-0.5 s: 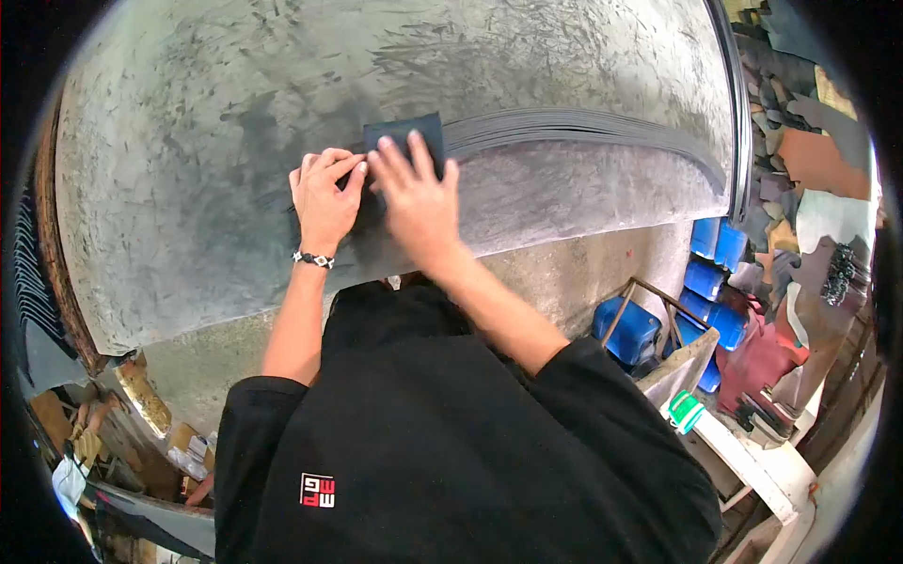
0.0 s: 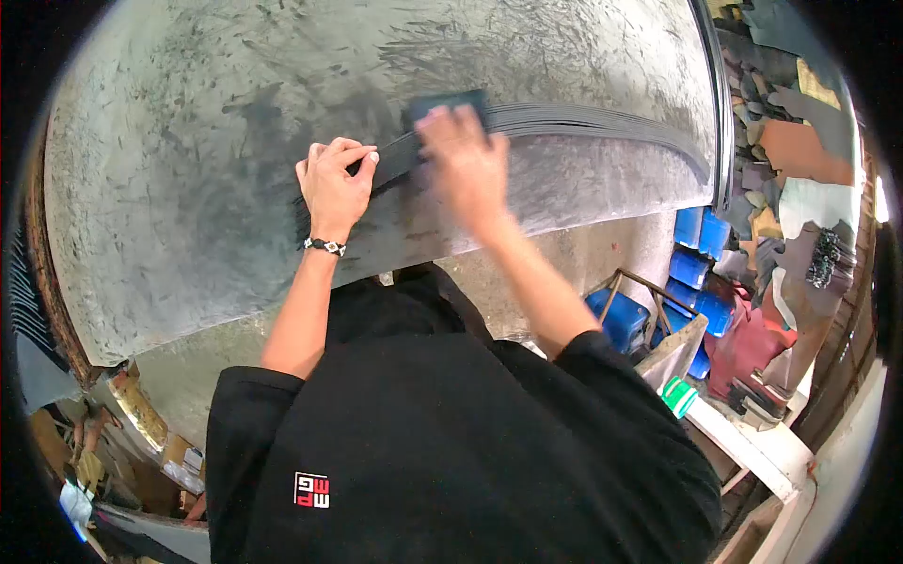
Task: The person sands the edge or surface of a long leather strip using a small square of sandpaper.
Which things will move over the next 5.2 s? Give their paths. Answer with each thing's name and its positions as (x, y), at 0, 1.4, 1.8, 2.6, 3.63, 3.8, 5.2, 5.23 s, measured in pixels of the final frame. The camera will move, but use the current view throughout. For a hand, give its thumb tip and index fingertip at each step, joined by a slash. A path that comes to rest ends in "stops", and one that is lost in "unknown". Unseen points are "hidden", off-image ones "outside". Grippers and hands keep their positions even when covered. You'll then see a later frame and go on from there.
dark sandpaper square: (449, 121) (463, 121) (434, 130) (365, 190) (551, 138) (376, 182) (372, 177) (366, 176)
bundle of long dark leather strips: (543, 118) (505, 125) (482, 134) (497, 128) (466, 132) (485, 127) (553, 120) (558, 120)
left hand: (374, 156)/(371, 151) (314, 193)/(316, 185) (297, 196)/(294, 178) (340, 222)/(318, 188) stops
right hand: (451, 149)/(442, 119) (436, 157)/(420, 124) (408, 170)/(394, 139) (378, 226)/(363, 197) (508, 151)/(513, 126) (382, 211)/(372, 176) (381, 199)/(378, 167) (381, 204)/(375, 175)

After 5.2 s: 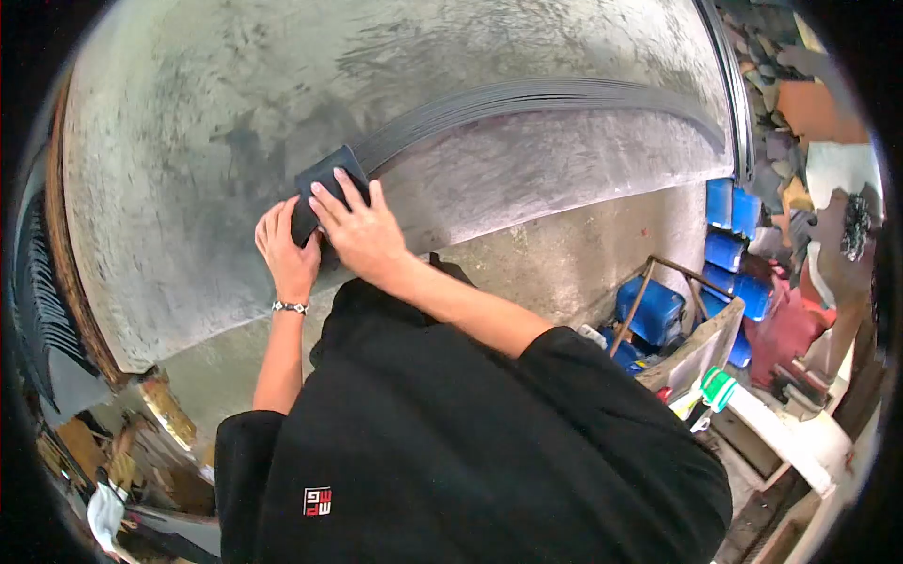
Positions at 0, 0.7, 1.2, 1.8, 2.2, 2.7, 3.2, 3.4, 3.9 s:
dark sandpaper square: (333, 180) (505, 101) (457, 109) (370, 163) (344, 187) (304, 228) (364, 161) (303, 241) (359, 156)
bundle of long dark leather strips: (525, 94) (549, 93) (494, 98) (424, 117) (417, 118) (398, 127) (397, 128) (397, 125) (389, 130)
left hand: (319, 224)/(296, 196) (316, 212)/(288, 185) (316, 217)/(290, 192) (305, 230)/(282, 196) stops
right hand: (350, 205)/(341, 178) (480, 126)/(478, 100) (421, 145)/(413, 115) (354, 199)/(346, 171) (337, 224)/(324, 193) (307, 256)/(294, 230) (329, 213)/(323, 187) (302, 271)/(289, 248) (331, 198)/(319, 170)

